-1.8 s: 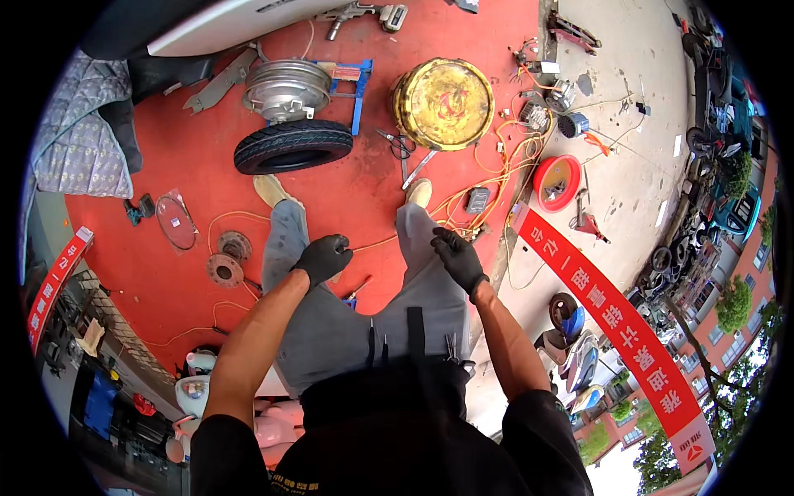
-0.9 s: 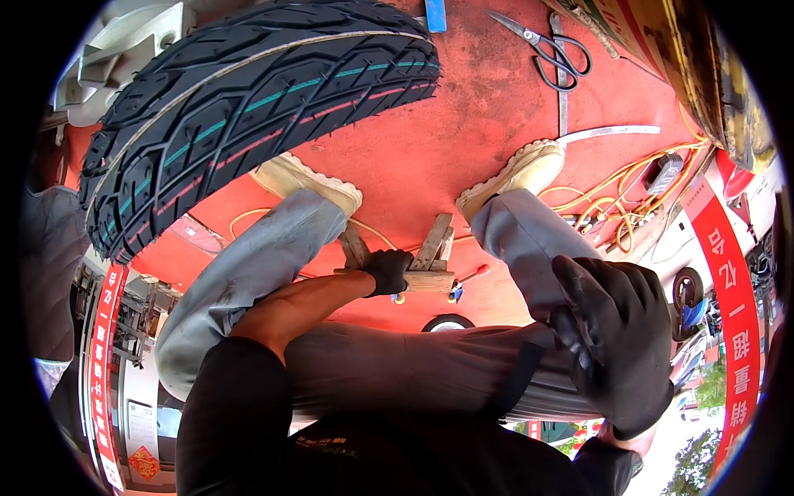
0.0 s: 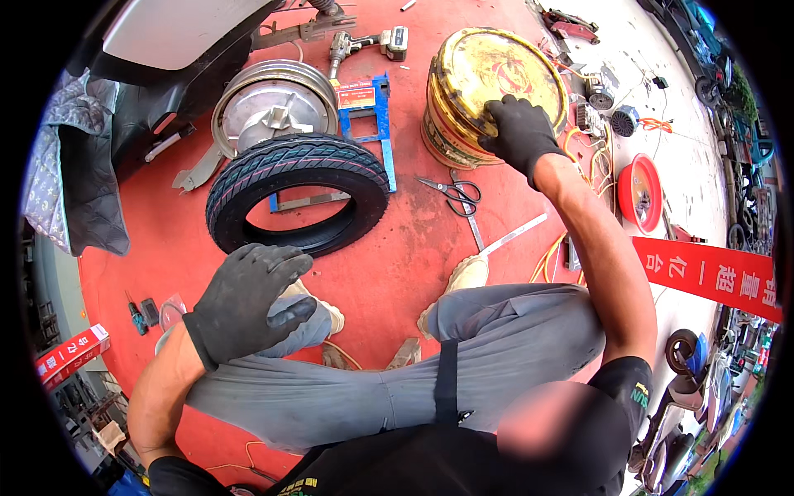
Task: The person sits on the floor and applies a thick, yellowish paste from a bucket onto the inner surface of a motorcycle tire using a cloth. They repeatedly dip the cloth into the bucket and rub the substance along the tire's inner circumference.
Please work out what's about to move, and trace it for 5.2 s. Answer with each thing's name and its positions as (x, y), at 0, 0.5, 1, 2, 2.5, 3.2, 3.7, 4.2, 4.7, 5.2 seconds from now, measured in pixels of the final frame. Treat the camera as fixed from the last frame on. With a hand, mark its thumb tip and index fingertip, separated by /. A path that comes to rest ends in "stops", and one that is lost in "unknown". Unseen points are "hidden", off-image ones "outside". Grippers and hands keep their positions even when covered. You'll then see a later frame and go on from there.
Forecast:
black motorcycle tire: (298, 196) (298, 196) (300, 208) (309, 193) (306, 191) (301, 193) (287, 210) stops
round yellow bucket lid: (502, 84) (537, 51) (569, 213) (525, 237) stops
greasy plastic-wrapped applicator: hidden (487, 107) (487, 107) (487, 109) (486, 108) (503, 92) (528, 87) (524, 80) (530, 62) (521, 56)
left hand: (305, 304)/(303, 262) (274, 279)/(275, 244) (248, 167)/(238, 133) (268, 173)/(262, 138) (266, 168)/(260, 137) (271, 169)/(262, 134) (440, 159)/(424, 152) (529, 106)/(493, 103) (522, 104)/(499, 95) (504, 81)/(485, 71)
right hand: (492, 136)/(493, 112) (566, 96)/(566, 88) (590, 243)/(586, 238) (502, 117)/(502, 116) (474, 104)/(501, 119) (508, 71)/(506, 85) (549, 82)/(537, 82) (542, 81)/(521, 80) (552, 68)/(530, 54) (537, 69)/(525, 62)

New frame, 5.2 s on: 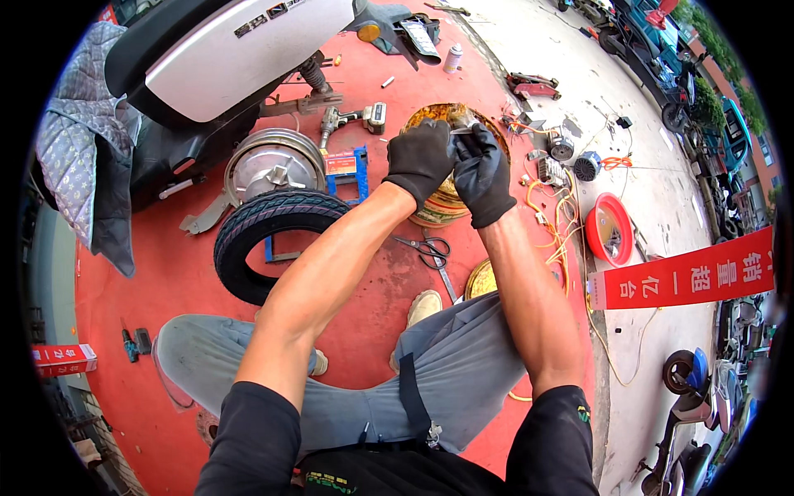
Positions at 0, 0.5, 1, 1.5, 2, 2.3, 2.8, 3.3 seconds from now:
greasy plastic-wrapped applicator: (462, 120) (462, 119) (466, 115) (470, 124) (477, 116) (472, 117) (461, 120) (440, 142)
left hand: (453, 142)/(438, 136) (452, 145)/(447, 139) (456, 147)/(455, 146) (461, 148)/(450, 143) (478, 158)/(464, 147) (474, 162)/(460, 150) (473, 164)/(462, 154) (265, 202)/(259, 178)
right hand: (480, 129)/(470, 125) (490, 126)/(474, 125) (490, 117)/(464, 107) (485, 121)/(472, 113) (497, 119)/(483, 105) (503, 111)/(476, 99) (483, 121)/(466, 114) (432, 176)/(424, 157)

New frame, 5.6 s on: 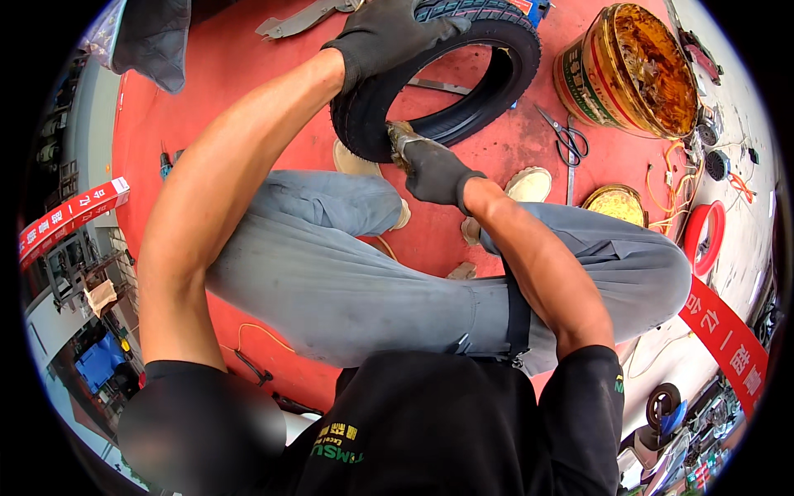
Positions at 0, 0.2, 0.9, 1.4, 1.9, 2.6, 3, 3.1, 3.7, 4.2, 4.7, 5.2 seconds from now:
black motorcycle tire: (437, 77) (428, 83) (425, 80) (429, 80) (425, 75) (441, 75) (442, 77) (440, 79) (413, 91) (408, 87) (401, 88) (391, 88)
greasy plastic-wrapped applicator: (399, 139) (449, 131) (401, 144) (408, 145) (420, 108) (421, 105) (461, 80) (463, 82) (515, 84) (479, 94) (462, 120) (441, 105)
left hand: (465, 24)/outside (462, 29)/outside (458, 30)/outside (464, 30)/outside (448, 22)/outside (450, 23)/outside (386, 113)/(350, 38) (386, 117)/(347, 38) (405, 75)/(384, 13) (419, 71)/(387, 4) stops
right hand: (411, 171)/(397, 135) (459, 141)/(438, 122) (394, 171)/(390, 131) (401, 163)/(390, 141) (426, 120)/(406, 100) (444, 104)/(420, 93) (486, 72)/(458, 52) (486, 73)/(457, 53) (527, 100)/(505, 76) (485, 114)/(462, 84) (471, 140)/(447, 114) (463, 125)/(424, 96)

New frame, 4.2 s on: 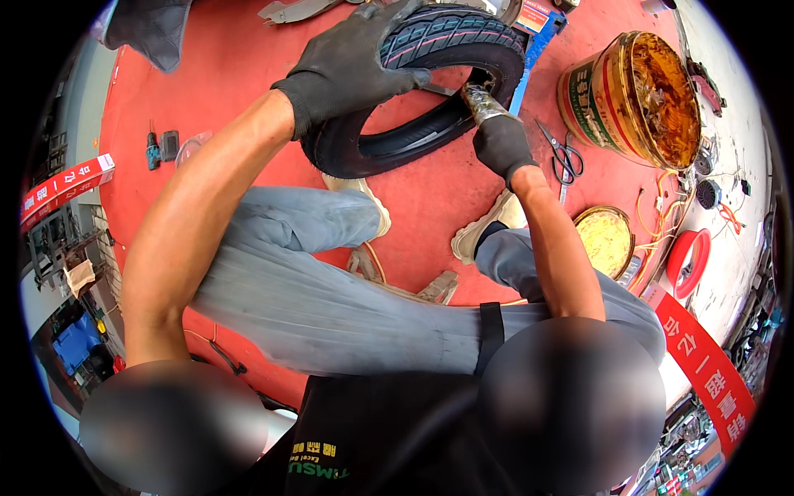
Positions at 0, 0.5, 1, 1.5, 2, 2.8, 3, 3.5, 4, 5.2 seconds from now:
greasy plastic-wrapped applicator: (481, 103) (459, 127) (441, 111) (439, 136) (398, 128) (425, 145) (366, 153) (477, 107) (401, 153) (443, 107)
left hand: (428, 76)/outside (432, 75)/outside (429, 71)/outside (433, 72)/outside (434, 73)/outside (432, 70)/outside (422, 71)/outside (419, 69)/outside (427, 75)/outside (409, 44)/outside
right hand: (484, 124)/(465, 91) (466, 148)/(444, 119) (461, 134)/(425, 100) (438, 157)/(425, 124) (407, 130)/(382, 115) (422, 165)/(411, 134) (360, 180)/(355, 138) (482, 127)/(458, 106) (407, 168)/(387, 145) (434, 116)/(426, 105)

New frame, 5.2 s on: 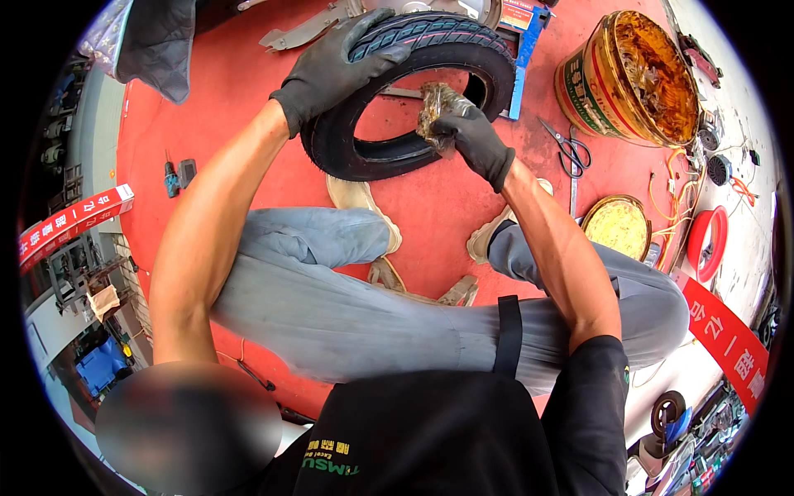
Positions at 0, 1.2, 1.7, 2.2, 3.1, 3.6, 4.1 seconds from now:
black motorcycle tire: (408, 97) (438, 128) (355, 156) (351, 134) (353, 133) (352, 138) (349, 141)
greasy plastic-wrapped applicator: (440, 114) (653, 108) (456, 109) (393, 122) (348, 128) (385, 198) (408, 176)
left hand: (397, 58)/(379, 14) (418, 126)/(466, 65) (301, 123)/(278, 80) (319, 89)/(293, 63) (326, 80)/(297, 59) (326, 70)/(302, 48) (323, 70)/(303, 51)
right hand: (433, 124)/(424, 114) (666, 158)/(659, 138) (468, 111)/(459, 119) (401, 122)/(389, 117) (347, 125)/(332, 120) (408, 221)/(404, 214) (434, 195)/(431, 194)

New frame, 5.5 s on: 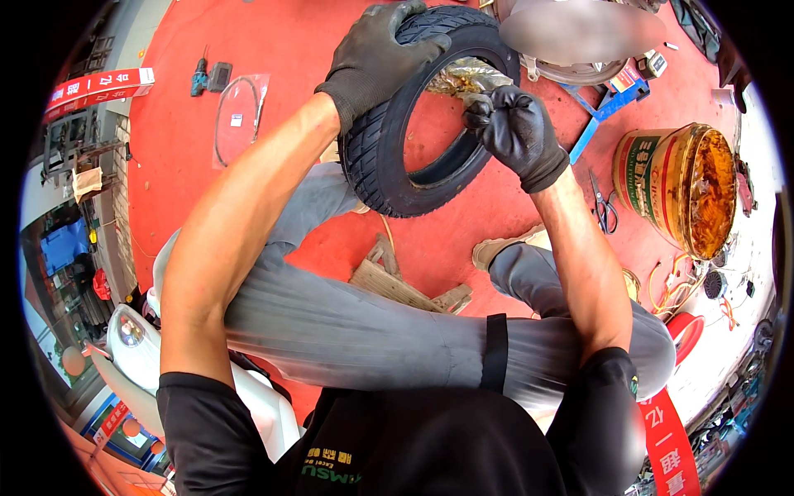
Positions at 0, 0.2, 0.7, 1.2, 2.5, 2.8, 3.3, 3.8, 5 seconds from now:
greasy plastic-wrapped applicator: (466, 81) (466, 77) (417, 164) (495, 109) (462, 130) (493, 110) (479, 83) (435, 108) (490, 152)
left hand: (448, 39)/(418, 5) (441, 41)/(413, 5) (427, 38)/(403, 4) (437, 39)/(410, 6) (438, 51)/(408, 11) (448, 48)/(418, 8) (439, 63)/(412, 20) (431, 55)/(403, 17) (431, 51)/(407, 19)
right hand: (488, 96)/(480, 93) (492, 95)/(483, 90) (425, 204)/(416, 195) (522, 127)/(517, 124) (487, 151)/(470, 140) (514, 132)/(496, 110) (494, 86)/(484, 77) (448, 122)/(435, 110) (491, 160)/(473, 153)

